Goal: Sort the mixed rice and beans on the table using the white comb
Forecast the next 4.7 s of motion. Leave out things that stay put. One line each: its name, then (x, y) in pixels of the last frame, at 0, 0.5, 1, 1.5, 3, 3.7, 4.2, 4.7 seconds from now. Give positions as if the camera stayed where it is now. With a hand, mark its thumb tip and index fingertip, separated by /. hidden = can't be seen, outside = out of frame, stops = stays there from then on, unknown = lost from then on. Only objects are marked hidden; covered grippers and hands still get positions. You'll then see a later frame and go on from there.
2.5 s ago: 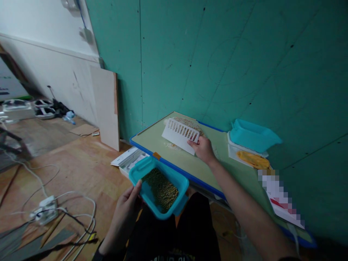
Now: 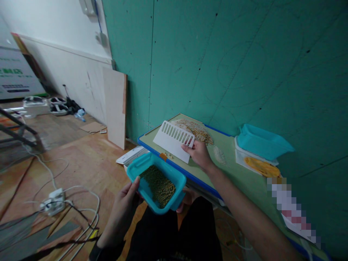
white slotted plastic comb: (174, 141) (172, 143) (170, 145) (193, 133) (193, 135) (189, 137) (187, 138) (186, 140)
teal plastic container with beans: (157, 183) (157, 183) (159, 184) (160, 186) hidden (170, 191) stops
right hand: (180, 146)/(181, 146) (179, 148)/(179, 147) (177, 152)/(177, 151) (198, 140)/(199, 140) (200, 140)/(201, 137) (196, 141)/(197, 140) (195, 142)/(196, 140) (192, 143)/(194, 141)

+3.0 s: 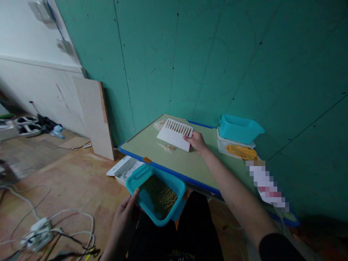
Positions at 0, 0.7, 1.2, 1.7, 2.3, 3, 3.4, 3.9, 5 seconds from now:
white slotted plastic comb: (175, 134) (171, 137) (170, 138) (168, 140) (167, 139) (166, 140) (163, 142) (159, 144) (159, 147)
right hand: (182, 137)/(184, 134) (179, 139)/(180, 138) (177, 140)/(179, 139) (174, 142)/(176, 139) (173, 142)/(176, 139) (172, 143)/(174, 139) (169, 145)/(172, 141) (166, 147)/(169, 143) (167, 149)/(169, 146)

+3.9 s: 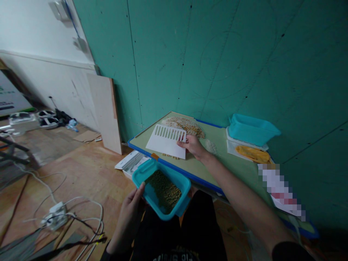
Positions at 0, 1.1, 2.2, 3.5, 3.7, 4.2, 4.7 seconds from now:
white slotted plastic comb: (167, 141) (166, 144) (192, 150) (195, 159) (193, 156) (184, 152) (198, 136)
right hand: (174, 144)/(177, 140) (175, 146)/(176, 143) (201, 153)/(203, 151) (206, 161)/(206, 159) (203, 160)/(204, 157) (192, 156)/(194, 153) (203, 141)/(207, 139)

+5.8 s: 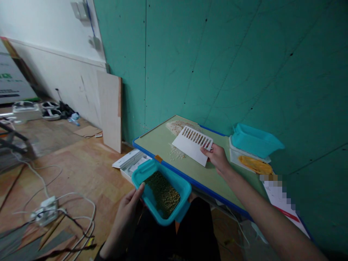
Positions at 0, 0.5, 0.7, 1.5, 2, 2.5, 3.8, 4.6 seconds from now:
white slotted plastic comb: (193, 144) (189, 146) (187, 147) (208, 158) (205, 161) (208, 168) (190, 152) (181, 157)
teal plastic container with beans: (161, 192) (161, 192) (161, 192) (166, 194) (166, 194) (166, 194) (159, 190) (151, 182)
left hand: (146, 185)/(147, 197) (146, 185)/(145, 199) (145, 185)/(145, 198) (151, 187)/(151, 201) (150, 187)/(150, 201) (151, 186)/(152, 198) (144, 184)/(145, 196) (135, 177)/(138, 187)
right hand: (199, 147)/(201, 146) (195, 149)/(198, 147) (193, 150)/(196, 148) (218, 164)/(218, 162) (215, 166)/(215, 164) (218, 173)/(217, 170) (197, 158)/(199, 160) (190, 162)/(190, 162)

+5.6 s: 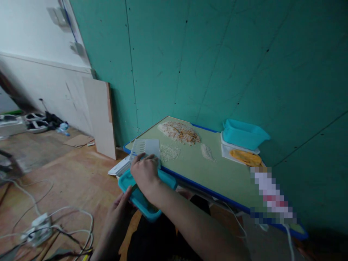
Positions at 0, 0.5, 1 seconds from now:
white slotted plastic comb: (145, 149) (163, 144) (175, 148)
right hand: (141, 162)/(143, 153) (162, 157)/(163, 149) (179, 163)/(178, 155)

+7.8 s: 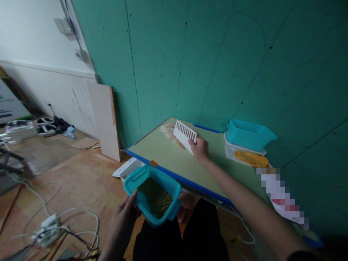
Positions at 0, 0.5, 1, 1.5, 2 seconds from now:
white slotted plastic comb: (185, 136) (181, 136) (177, 134) stops
right hand: (189, 140)/(191, 144) (187, 140)/(189, 145) (184, 138)/(185, 143) (184, 138)/(186, 143) (182, 137)/(184, 142)

